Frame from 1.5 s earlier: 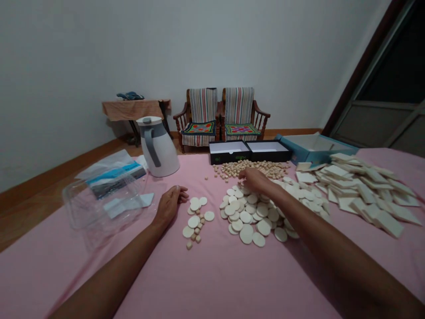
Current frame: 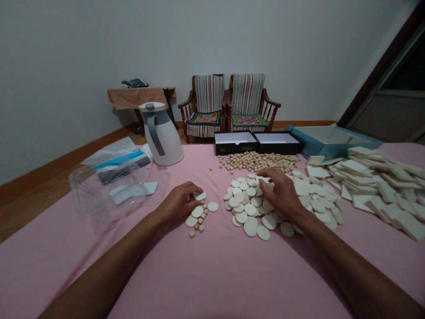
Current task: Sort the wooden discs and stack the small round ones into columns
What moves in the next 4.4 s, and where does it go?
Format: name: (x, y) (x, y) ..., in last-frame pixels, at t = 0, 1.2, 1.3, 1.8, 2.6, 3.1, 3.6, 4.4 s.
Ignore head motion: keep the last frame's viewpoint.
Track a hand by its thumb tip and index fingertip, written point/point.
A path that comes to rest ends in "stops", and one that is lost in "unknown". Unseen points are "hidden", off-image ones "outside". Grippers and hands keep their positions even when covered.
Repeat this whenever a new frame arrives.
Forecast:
left hand: (201, 202)/(204, 195) (210, 193)/(218, 184) (209, 200)/(215, 197) (211, 187)/(216, 185) (208, 201)/(210, 200) (203, 214)/(205, 211) (211, 183)/(213, 179) (208, 194)/(213, 193)
right hand: (262, 181)/(257, 177) (262, 186)/(257, 185) (261, 186)/(256, 186) (261, 185)/(256, 185) (259, 187)/(255, 187) stops

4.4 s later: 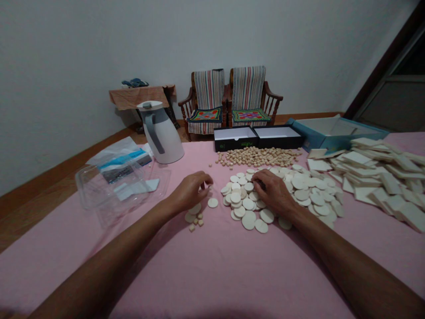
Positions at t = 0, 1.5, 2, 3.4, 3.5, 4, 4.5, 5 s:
handful of small wooden cubes: (197, 221) (193, 226) (192, 225) (190, 227) (189, 227) hidden hidden hidden
left hand: (206, 190)/(211, 188) (190, 184)/(195, 183) (190, 185)/(195, 184) (191, 185)/(195, 185) (191, 186)/(195, 185) (191, 186)/(195, 185) (194, 188)/(197, 184) (198, 194)/(200, 188)
right hand: (256, 183)/(252, 183) (203, 222)/(200, 220) (207, 218)/(202, 219) (205, 210)/(196, 209) (197, 224)/(192, 226) (192, 227)/(192, 231) (224, 180)/(220, 177) (226, 190)/(221, 190)

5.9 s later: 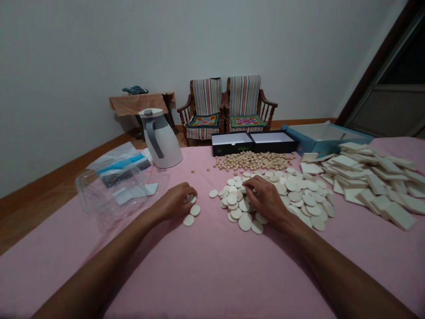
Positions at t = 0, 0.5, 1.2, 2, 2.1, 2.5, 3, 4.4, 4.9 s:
pile of round wooden discs: (282, 198) (282, 198) (282, 198) (282, 198) (282, 198) (282, 198) (282, 198) (277, 188) (278, 196)
round wooden disc: (189, 220) (191, 216) (195, 210) hidden hidden hidden hidden hidden hidden
round wooden disc: (195, 210) (197, 209) (215, 204) hidden hidden hidden hidden hidden hidden
round wooden disc: (193, 199) (216, 204) hidden hidden hidden hidden hidden hidden hidden
left hand: (194, 202)/(200, 197) (199, 214)/(204, 207) (199, 214)/(199, 205) (209, 203)/(209, 193) (206, 186)/(206, 178) (212, 174)/(204, 172) (231, 170)/(229, 164) (261, 170)/(262, 170) (285, 178)/(279, 178)
right hand: (248, 189)/(243, 189) (248, 190)/(243, 190) (247, 191)/(243, 192) (247, 190)/(242, 191) (252, 185)/(246, 185) (244, 172)/(243, 170) (235, 171)/(235, 171) (288, 162)/(286, 169) (282, 171)/(281, 171)

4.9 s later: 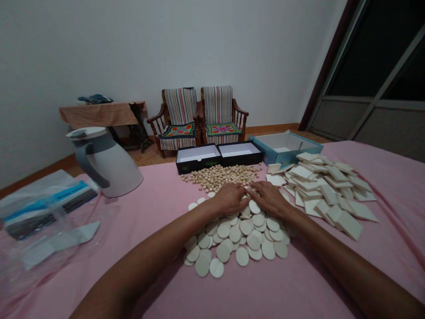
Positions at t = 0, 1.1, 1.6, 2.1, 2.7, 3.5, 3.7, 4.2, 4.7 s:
pile of round wooden discs: (238, 230) (220, 241) (209, 242) (215, 239) (211, 246) (221, 243) stops
left hand: (250, 199)/(246, 197) (200, 219)/(199, 223) (184, 207)/(188, 206) (208, 205)/(207, 201) (177, 210)/(184, 211) (217, 208)/(219, 210) (211, 209)/(211, 211) (233, 200)/(234, 201) (242, 209)/(240, 204)
right hand: (248, 190)/(248, 188) (202, 216)/(205, 215) (210, 198)/(208, 194) (218, 206)/(220, 197) (196, 208)/(190, 206) (218, 184)/(217, 183) (227, 175)/(226, 174) (258, 184)/(258, 183) (248, 198)/(245, 194)

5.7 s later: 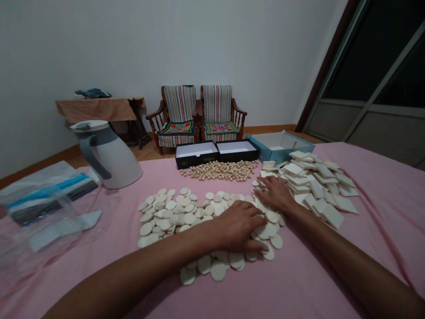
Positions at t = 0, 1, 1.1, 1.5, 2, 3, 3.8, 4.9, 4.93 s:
pile of round wooden discs: (207, 226) (203, 227) (203, 227) (200, 226) (190, 227) (182, 228) (172, 229) (181, 225) (180, 225)
left hand: (268, 253)/(266, 228) (270, 262)/(266, 233) (280, 268)/(277, 238) (258, 235)/(258, 232) (229, 227)/(231, 218) (227, 312)/(239, 265) (202, 227)/(202, 230) (243, 225)/(243, 215) (240, 222)/(240, 213)
right hand: (257, 190)/(258, 180) (278, 225)/(275, 187) (275, 227)/(271, 189) (258, 218)/(249, 195) (228, 209)/(218, 202) (236, 192)/(238, 186) (203, 202)/(197, 194) (263, 188)/(258, 188) (262, 192)/(258, 191)

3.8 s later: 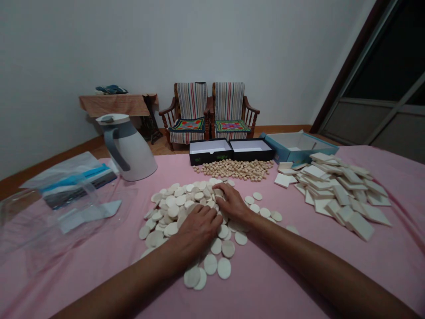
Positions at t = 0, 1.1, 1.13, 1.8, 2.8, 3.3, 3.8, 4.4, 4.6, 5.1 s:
pile of round wooden discs: (187, 223) (196, 220) (196, 221) (191, 223) (180, 225) (182, 223) (184, 222) (184, 228) (185, 227) (189, 228)
left hand: (217, 224)/(217, 227) (259, 225)/(259, 215) (256, 222)/(256, 214) (250, 273)/(255, 243) (213, 236)/(217, 232) (213, 238)/(218, 230) (214, 236)/(218, 227) (236, 194)/(233, 189) (226, 193)/(223, 193) (201, 190)/(201, 190)
right hand: (218, 199)/(212, 190) (281, 189)/(275, 188) (280, 193)/(275, 192) (273, 231)/(259, 217) (211, 192)/(210, 186) (210, 185)/(204, 179) (223, 184)/(215, 186) (246, 192)/(239, 189) (245, 192)/(238, 189) (248, 188)/(242, 186)

